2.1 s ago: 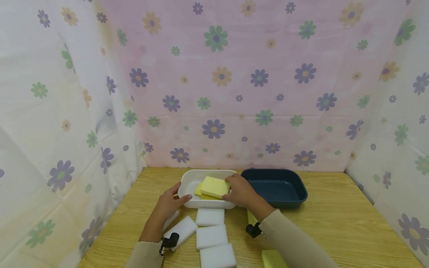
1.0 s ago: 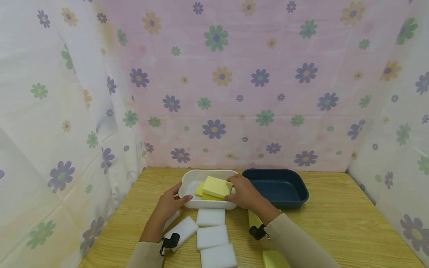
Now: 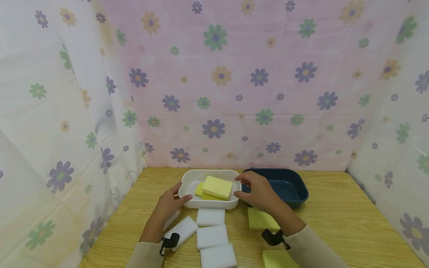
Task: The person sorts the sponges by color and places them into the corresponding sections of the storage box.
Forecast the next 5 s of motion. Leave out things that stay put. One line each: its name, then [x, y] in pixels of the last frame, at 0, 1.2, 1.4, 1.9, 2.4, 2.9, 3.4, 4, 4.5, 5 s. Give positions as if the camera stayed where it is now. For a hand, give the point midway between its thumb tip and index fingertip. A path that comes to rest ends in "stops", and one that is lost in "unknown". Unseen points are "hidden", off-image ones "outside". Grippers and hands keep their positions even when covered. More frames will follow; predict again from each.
yellow sponge: [280, 260] [280, 260] [280, 260] [280, 260] [280, 260] [279, 259] [273, 255] [270, 251] [267, 248] [264, 239]
right hand: [230, 187] [279, 224] [288, 232] [292, 248] [290, 254] [287, 254] [282, 251] [276, 249] [273, 245] [271, 235]

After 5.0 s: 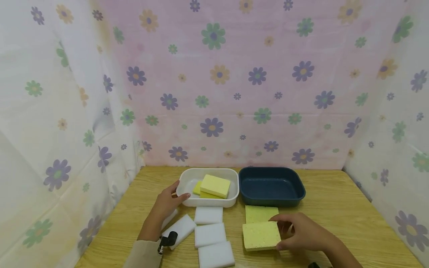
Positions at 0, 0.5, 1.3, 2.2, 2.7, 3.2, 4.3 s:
yellow sponge: [261, 236] [259, 219] [246, 199] [225, 185] [214, 179] [203, 177] [199, 182]
right hand: [268, 233] [266, 219] [253, 201] [231, 187] [218, 182] [207, 179] [200, 179]

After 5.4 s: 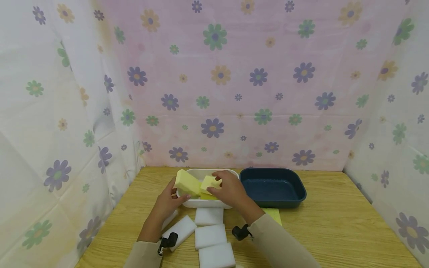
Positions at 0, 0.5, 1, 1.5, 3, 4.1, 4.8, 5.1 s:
yellow sponge: [270, 217] [270, 217] [270, 217] [270, 217] [270, 217] [270, 217] [267, 222] [264, 225]
right hand: [205, 182] [209, 182] [211, 190] [215, 187] [267, 204] [279, 216] [275, 218] [274, 221]

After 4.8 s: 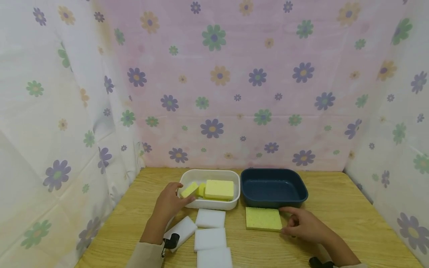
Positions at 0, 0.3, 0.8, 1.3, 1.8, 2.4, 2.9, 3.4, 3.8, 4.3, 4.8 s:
yellow sponge: [263, 219] [262, 221] [262, 221] [263, 222] [261, 220] [253, 210] [242, 195] [237, 187] [231, 179] [223, 177] [220, 179]
right hand: [275, 219] [274, 222] [271, 224] [273, 225] [272, 221] [264, 211] [252, 196] [247, 189] [240, 180] [229, 180] [225, 178]

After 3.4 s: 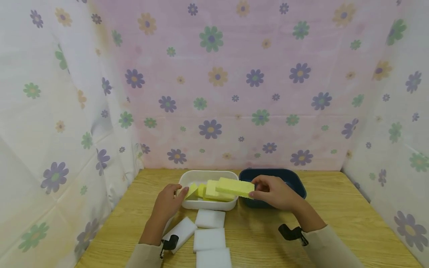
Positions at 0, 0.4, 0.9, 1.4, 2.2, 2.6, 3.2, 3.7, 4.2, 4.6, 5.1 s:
yellow sponge: [235, 187] [229, 179] [221, 177] [219, 179] [223, 175] stops
right hand: [245, 189] [238, 180] [227, 180] [224, 178] [225, 179] [222, 189] [231, 209] [279, 181] [300, 173] [288, 180] [285, 185]

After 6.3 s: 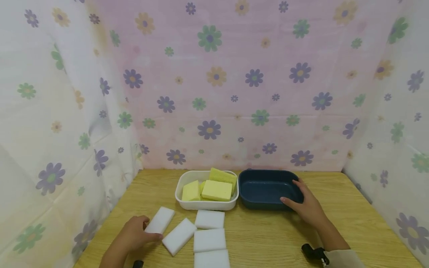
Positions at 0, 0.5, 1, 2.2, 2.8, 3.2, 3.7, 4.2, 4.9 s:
white sponge: [160, 222] [160, 219] [158, 210] [179, 155] [212, 157] [229, 165] [237, 174] [246, 183] [253, 192]
left hand: [152, 229] [153, 228] [148, 217] [167, 163] [199, 168] [217, 176] [225, 181] [234, 189] [241, 197]

